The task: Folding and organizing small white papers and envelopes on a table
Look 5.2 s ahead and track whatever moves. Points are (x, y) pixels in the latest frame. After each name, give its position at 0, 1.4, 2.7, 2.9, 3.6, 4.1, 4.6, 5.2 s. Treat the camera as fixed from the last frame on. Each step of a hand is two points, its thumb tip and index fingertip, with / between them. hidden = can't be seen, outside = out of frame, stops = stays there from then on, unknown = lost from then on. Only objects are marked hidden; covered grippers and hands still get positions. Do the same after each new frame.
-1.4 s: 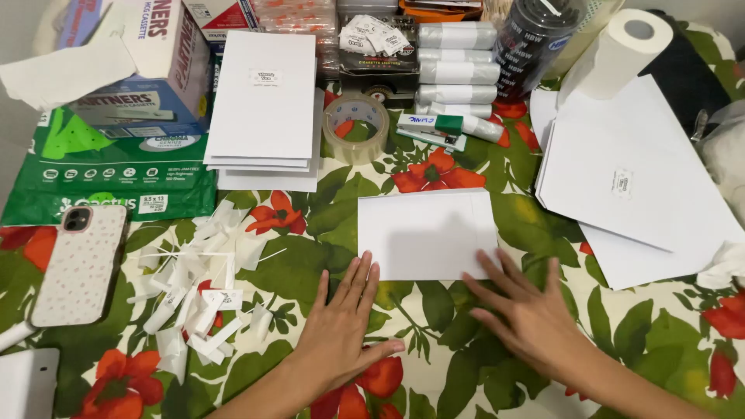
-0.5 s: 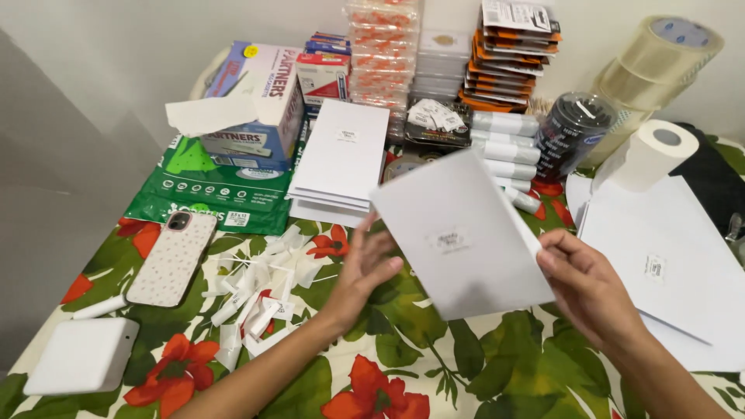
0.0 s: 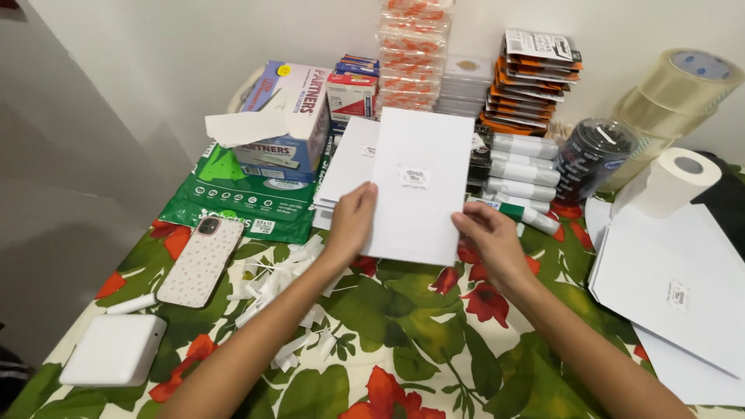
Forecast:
white labeled paper envelope: (417, 186) (365, 160) stops
white labeled paper envelope: (673, 289) (673, 289) (682, 264) (632, 304) (498, 306) stops
left hand: (374, 192)/(382, 194) (412, 188)/(411, 162) (485, 294)/(490, 280) (467, 299)/(488, 280) (424, 332)/(440, 311) (433, 336)/(444, 308) (434, 333)/(444, 309) (433, 332)/(451, 299)
right hand: (450, 215)/(452, 206) (460, 246)/(455, 220) (738, 270)/(743, 256) (681, 268)/(676, 254) (450, 347)/(447, 317) (455, 353)/(442, 338) (464, 345)/(448, 336) (457, 346)/(444, 339)

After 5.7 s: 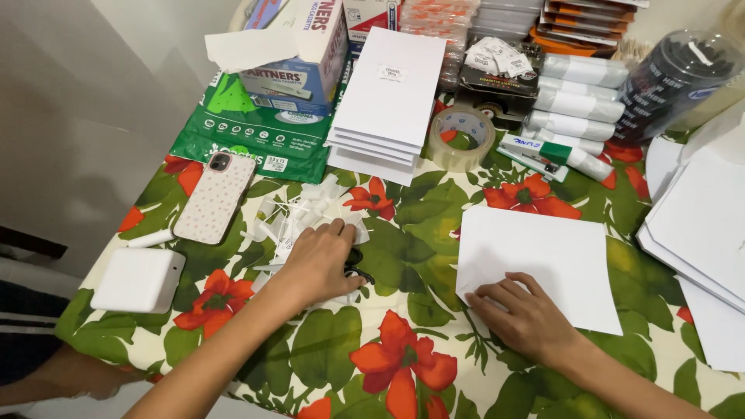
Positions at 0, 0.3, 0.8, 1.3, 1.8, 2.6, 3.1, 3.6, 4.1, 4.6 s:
white labeled paper envelope: (536, 268) (539, 268) (527, 278) (557, 283) (531, 276) (518, 259) (551, 258) (550, 256) stops
black-handled scissors: (348, 268) (343, 275) (409, 198) outside outside outside stops
left hand: (363, 283)/(351, 242) (361, 282)/(349, 263) (405, 181)/(391, 170) (534, 274)/(531, 248) (441, 296)/(457, 283) (460, 318)/(469, 284) (466, 305)/(484, 287) (445, 320)/(484, 299) (438, 321)/(479, 302) (470, 341)/(494, 301)
right hand: (483, 305)/(471, 297) (485, 306)/(473, 299) (475, 318)/(464, 284) (734, 247)/(721, 264) outside (500, 313)/(502, 284) (499, 304)/(494, 304) (501, 311)/(500, 305) (493, 298)/(503, 303) (500, 301)/(509, 293)

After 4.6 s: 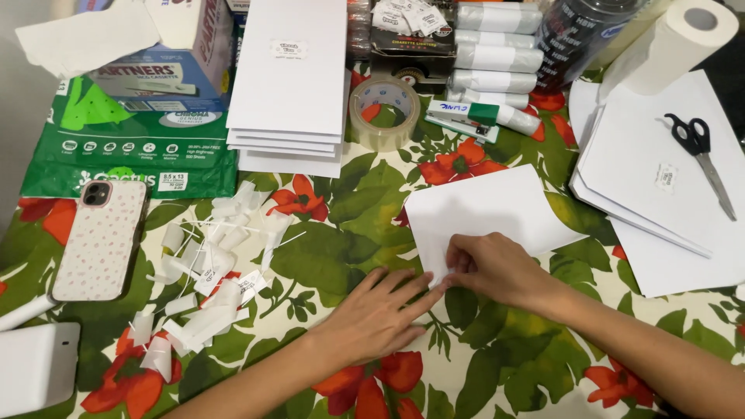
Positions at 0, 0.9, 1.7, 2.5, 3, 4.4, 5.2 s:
white labeled paper envelope: (489, 221) (481, 220) (482, 220) (486, 223) (489, 228) (440, 232) (435, 227)
left hand: (426, 331)/(443, 286) (441, 342)/(449, 284) (456, 348)/(463, 281) (450, 343)/(464, 284) (462, 348)/(463, 288) (451, 280)/(461, 264) (481, 257)/(470, 258)
right hand: (449, 280)/(456, 270) (466, 278)/(492, 270) (496, 265)/(536, 247) (507, 330)/(497, 260) (523, 308)/(524, 263) (505, 297)/(508, 277) (504, 257)/(506, 253)

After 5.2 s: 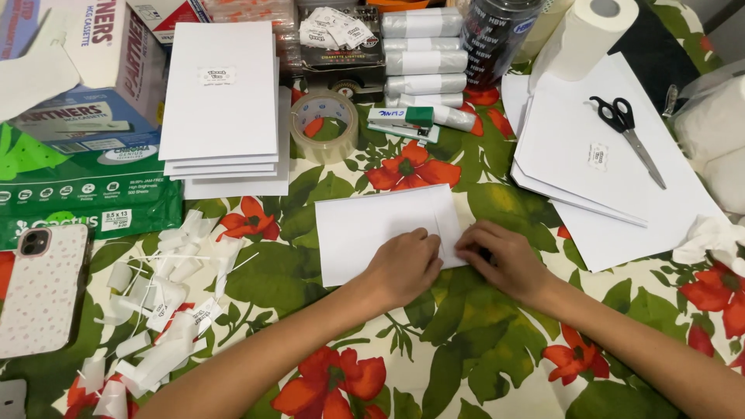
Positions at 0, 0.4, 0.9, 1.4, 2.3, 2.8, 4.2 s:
left hand: (436, 258)/(428, 260) (439, 253)/(428, 256) (407, 264)/(386, 267) (379, 275)/(367, 284) (463, 344)/(434, 261) (415, 347)/(375, 273) (374, 331)/(348, 271)
right hand: (459, 255)/(461, 250) (470, 291)/(450, 267) (467, 288)/(442, 259) (468, 278)/(430, 256) (470, 296)/(440, 258) (482, 293)/(435, 258) (435, 275)/(436, 274)

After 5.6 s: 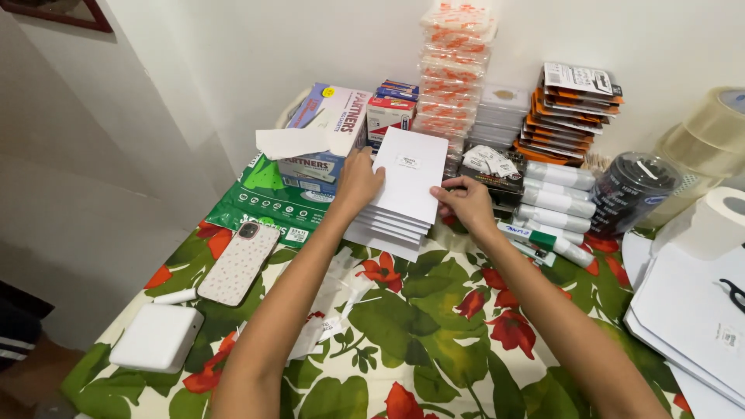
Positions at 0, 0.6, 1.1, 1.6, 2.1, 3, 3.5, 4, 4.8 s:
left hand: (382, 171)/(370, 151) (393, 150)/(380, 182) (391, 151)/(372, 174) (390, 155)/(366, 175) (387, 156)/(365, 172) (383, 153)/(363, 168) (382, 153)/(361, 167) (384, 156)/(365, 170) (388, 162)/(373, 185)
right hand: (432, 192)/(444, 187) (407, 177)/(432, 187) (424, 176)/(441, 185) (418, 173)/(440, 174) (417, 185)/(441, 179) (410, 193)/(436, 178) (417, 201)/(444, 182) (413, 241)/(437, 185) (423, 232)/(439, 183)

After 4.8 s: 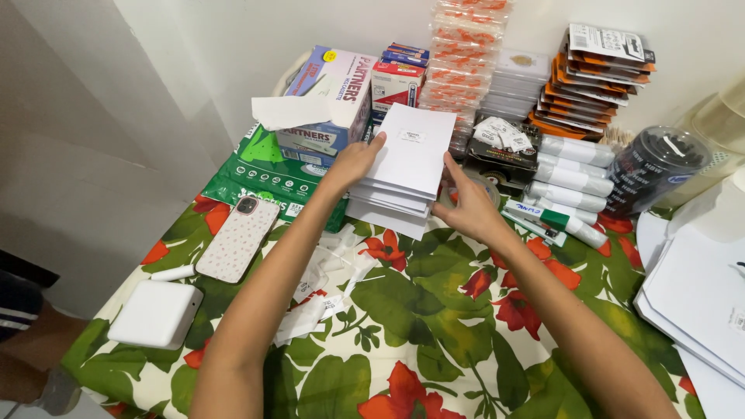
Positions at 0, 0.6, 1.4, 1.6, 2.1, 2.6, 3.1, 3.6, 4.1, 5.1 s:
white labeled paper envelope: (708, 307) (708, 307) (708, 307) (708, 307) (708, 307) (708, 307) (732, 315) outside (541, 327) (526, 317)
left hand: (395, 136)/(377, 160) (379, 133)/(365, 153) (369, 153)/(352, 157) (369, 159)/(351, 162) (414, 184)/(388, 161) (590, 317)/(599, 302) (666, 335)/(689, 314) (738, 287)/(724, 280) (521, 264)/(505, 277) (473, 331)/(481, 288)
right hand: (431, 212)/(449, 159) (450, 206)/(447, 161) (429, 246)/(417, 220) (424, 243)/(413, 218) (479, 266)/(470, 244) outside outside outside (575, 384)/(580, 348) (508, 369)/(495, 340)

